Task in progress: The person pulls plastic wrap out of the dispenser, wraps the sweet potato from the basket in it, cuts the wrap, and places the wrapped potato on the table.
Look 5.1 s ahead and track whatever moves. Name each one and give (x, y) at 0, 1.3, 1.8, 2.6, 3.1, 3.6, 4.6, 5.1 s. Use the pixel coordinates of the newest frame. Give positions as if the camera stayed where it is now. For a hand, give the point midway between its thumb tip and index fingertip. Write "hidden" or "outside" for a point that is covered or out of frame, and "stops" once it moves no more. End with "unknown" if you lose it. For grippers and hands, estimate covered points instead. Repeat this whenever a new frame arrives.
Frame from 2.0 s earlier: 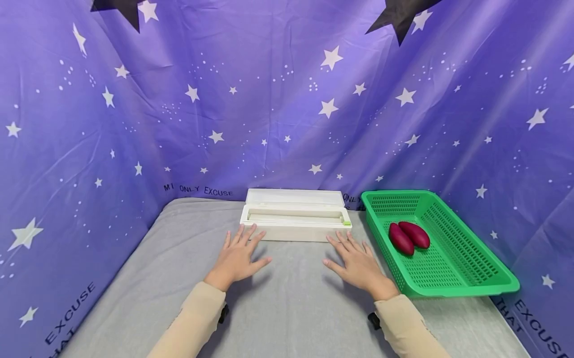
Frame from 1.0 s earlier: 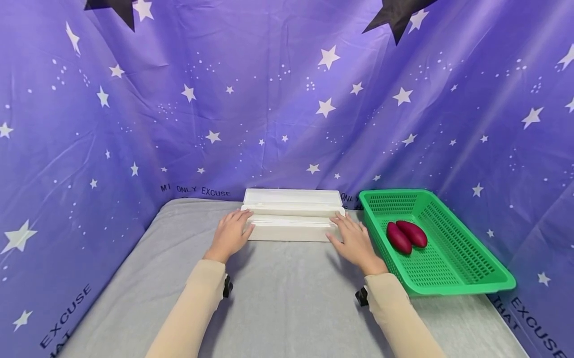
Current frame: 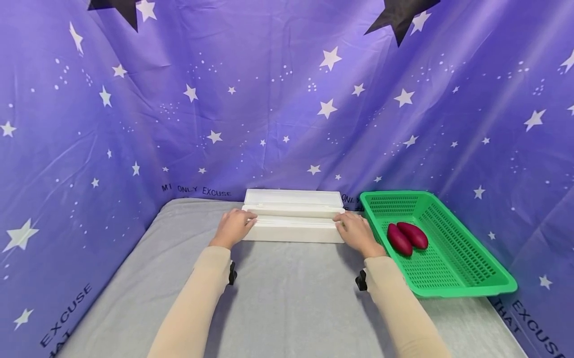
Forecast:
clear plastic wrap sheet: hidden (295, 218) (295, 216) (296, 212) (296, 210) (296, 206) (297, 201) (297, 199)
left hand: (260, 220) (258, 219) (257, 217) (257, 211) (257, 205) (256, 199) (254, 192) (253, 191)
right hand: (340, 222) (342, 223) (341, 221) (343, 214) (345, 209) (347, 204) (351, 197) (353, 195)

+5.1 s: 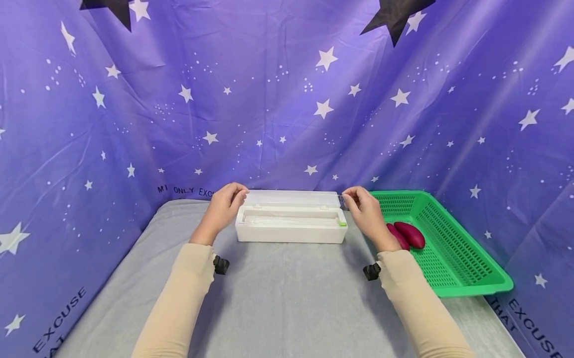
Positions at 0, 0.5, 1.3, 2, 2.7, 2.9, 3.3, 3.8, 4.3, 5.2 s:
clear plastic wrap sheet: (294, 200) (295, 198) (295, 193) (298, 189) (297, 188) (298, 189) (299, 193) (298, 196) (298, 203) (294, 236)
left hand: (250, 192) (248, 188) (245, 178) (243, 172) (241, 171) (241, 172) (241, 177) (242, 179) (248, 189) (250, 238)
right hand: (349, 196) (352, 190) (358, 181) (362, 177) (368, 175) (368, 176) (368, 184) (366, 188) (362, 198) (347, 240)

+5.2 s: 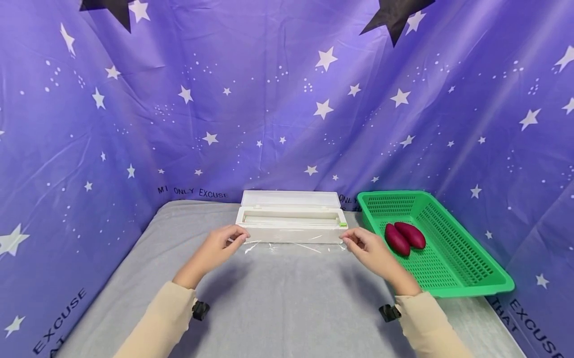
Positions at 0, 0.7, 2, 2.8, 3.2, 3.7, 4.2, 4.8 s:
clear plastic wrap sheet: (294, 237) (293, 255) (293, 274) stops
left hand: (250, 238) (252, 268) (251, 300) (250, 301) (255, 287) (263, 274) (274, 272) (278, 268)
right hand: (347, 240) (344, 269) (341, 295) (343, 297) (343, 284) (355, 252) (372, 225) (391, 212)

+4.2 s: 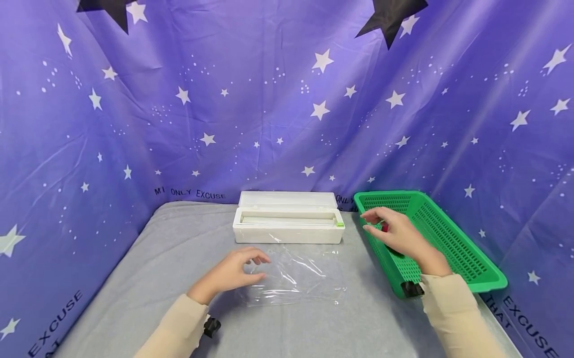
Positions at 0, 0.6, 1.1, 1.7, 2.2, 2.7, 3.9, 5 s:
purple sweet potato: (391, 242) (391, 242) (391, 242) (391, 242) (392, 239) (393, 239) (393, 229) (360, 231)
left hand: (272, 271) (275, 268) (284, 265) (293, 264) (299, 265) (306, 263) (321, 253) (333, 238)
right hand: (369, 224) (387, 212) (393, 219) (398, 231) (403, 241) (404, 243) (404, 232) (373, 235)

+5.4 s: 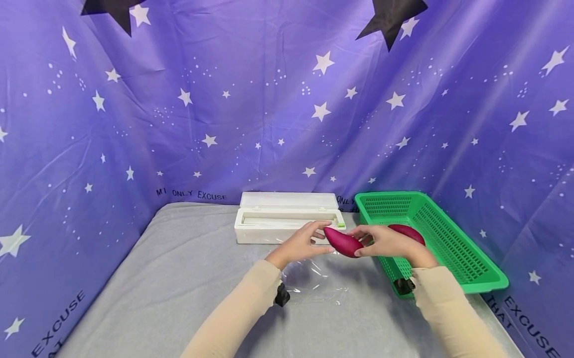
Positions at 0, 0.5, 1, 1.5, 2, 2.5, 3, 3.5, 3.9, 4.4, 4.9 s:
purple sweet potato: (344, 243) (333, 246) (319, 251) (307, 259) (300, 274) (298, 284) stops
left hand: (338, 237) (332, 243) (318, 249) (303, 257) (296, 275) (293, 286) (292, 289) (283, 285) (277, 298) (275, 307) (277, 296)
right hand: (357, 247) (345, 250) (333, 256) (322, 263) (315, 276) (312, 285) (312, 289) (324, 288) (330, 300) stops

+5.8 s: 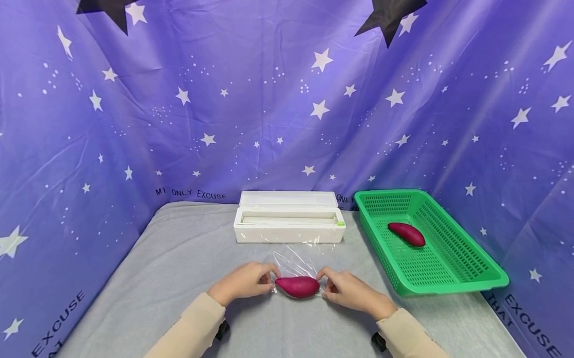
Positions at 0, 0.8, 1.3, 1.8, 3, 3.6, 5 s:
purple sweet potato: (298, 286) (297, 282) (295, 279) (296, 279) (295, 271) (294, 265) (293, 253)
clear plastic wrap sheet: (295, 267) (294, 262) (293, 260) (293, 259) (292, 253) (292, 249) (292, 242)
left hand: (279, 285) (278, 278) (279, 275) (295, 282) (294, 273) (292, 267) (288, 256)
right hand: (324, 290) (323, 281) (321, 280) (320, 280) (307, 275) (306, 270) (305, 258)

